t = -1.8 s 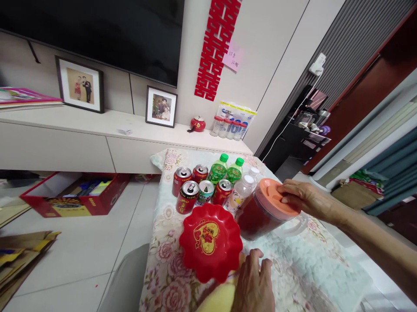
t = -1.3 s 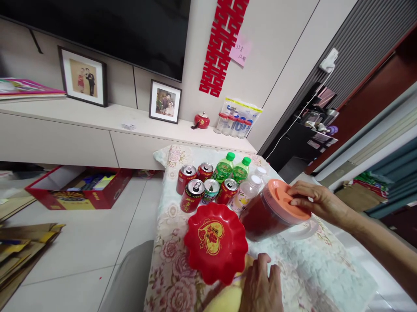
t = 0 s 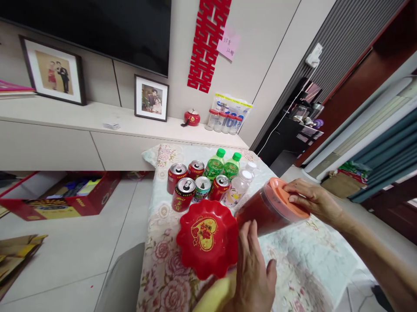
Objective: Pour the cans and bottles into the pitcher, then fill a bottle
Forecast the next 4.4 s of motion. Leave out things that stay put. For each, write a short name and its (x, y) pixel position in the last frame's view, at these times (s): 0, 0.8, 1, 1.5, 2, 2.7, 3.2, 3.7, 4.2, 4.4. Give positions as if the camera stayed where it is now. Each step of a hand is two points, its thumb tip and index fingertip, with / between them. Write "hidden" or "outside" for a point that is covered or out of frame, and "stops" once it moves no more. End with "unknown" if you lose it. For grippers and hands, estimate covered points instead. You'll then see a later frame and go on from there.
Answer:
clear pitcher with orange lid: (270, 209) (275, 207) (275, 206) (272, 205) (266, 203) (262, 211) (262, 216) (270, 215) stops
yellow cloth: (218, 294) (218, 294) (218, 294) (218, 294) (218, 294) (218, 294) (218, 294) outside outside outside
left hand: (268, 264)/(254, 224) (279, 235)/(255, 190) (279, 236)/(254, 191) (275, 235)/(252, 191) (270, 235)/(249, 192) (266, 245)/(248, 198) (239, 287)/(249, 275) (229, 308)/(238, 308) (231, 298)/(233, 305) (230, 291)/(228, 301)
right hand: (289, 197)/(283, 195) (281, 195)/(282, 198) (280, 196)/(282, 199) (281, 196)/(278, 195) (293, 202)/(278, 191) (279, 205)/(266, 182) (277, 221)/(272, 197) (242, 291)/(233, 293) (232, 283)/(231, 295) (232, 276)/(239, 291)

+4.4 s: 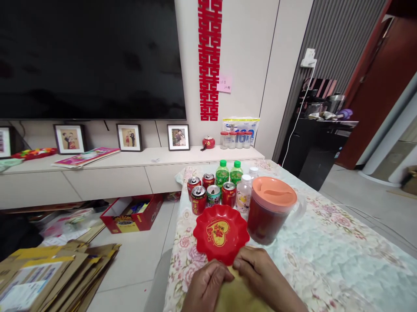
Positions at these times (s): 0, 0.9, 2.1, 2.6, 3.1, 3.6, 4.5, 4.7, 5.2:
yellow cloth: (236, 295) (231, 285) (238, 292) outside (243, 292) (219, 286) (237, 286) stops
clear plastic bottle with yellow label: (244, 195) (244, 195) (244, 195) (244, 195) (244, 195) (244, 195) (247, 184) (245, 174) (226, 218)
white bottle cap: (246, 178) (246, 178) (246, 178) (246, 178) (246, 178) (246, 178) (251, 168) (245, 175) (228, 198)
left hand: (224, 263)/(231, 282) (205, 245)/(210, 285) (218, 280)/(225, 309) outside outside/(249, 304) (264, 259)/(274, 253) (248, 255)/(261, 248) (237, 243)/(245, 227) (236, 228)/(210, 206)
right hand: (233, 260)/(242, 276) (243, 252)/(246, 286) (247, 250)/(247, 283) (256, 270)/(260, 277) (287, 250)/(284, 258) (280, 186)/(283, 189) (250, 169)/(251, 167) (249, 156)/(253, 155) (226, 204)/(232, 203)

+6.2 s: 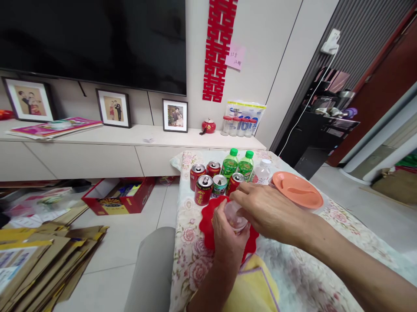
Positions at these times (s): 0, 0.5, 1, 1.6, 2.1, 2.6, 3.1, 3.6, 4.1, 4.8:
clear pitcher with orange lid: (291, 199) (291, 199) (291, 199) (288, 206) (288, 208) (288, 211) (287, 215) stops
white bottle cap: (260, 223) (271, 247) (285, 264) stops
right hand: (253, 209)/(244, 213) (272, 249)/(268, 237) (287, 272)/(285, 265) (327, 204)/(320, 214) unknown

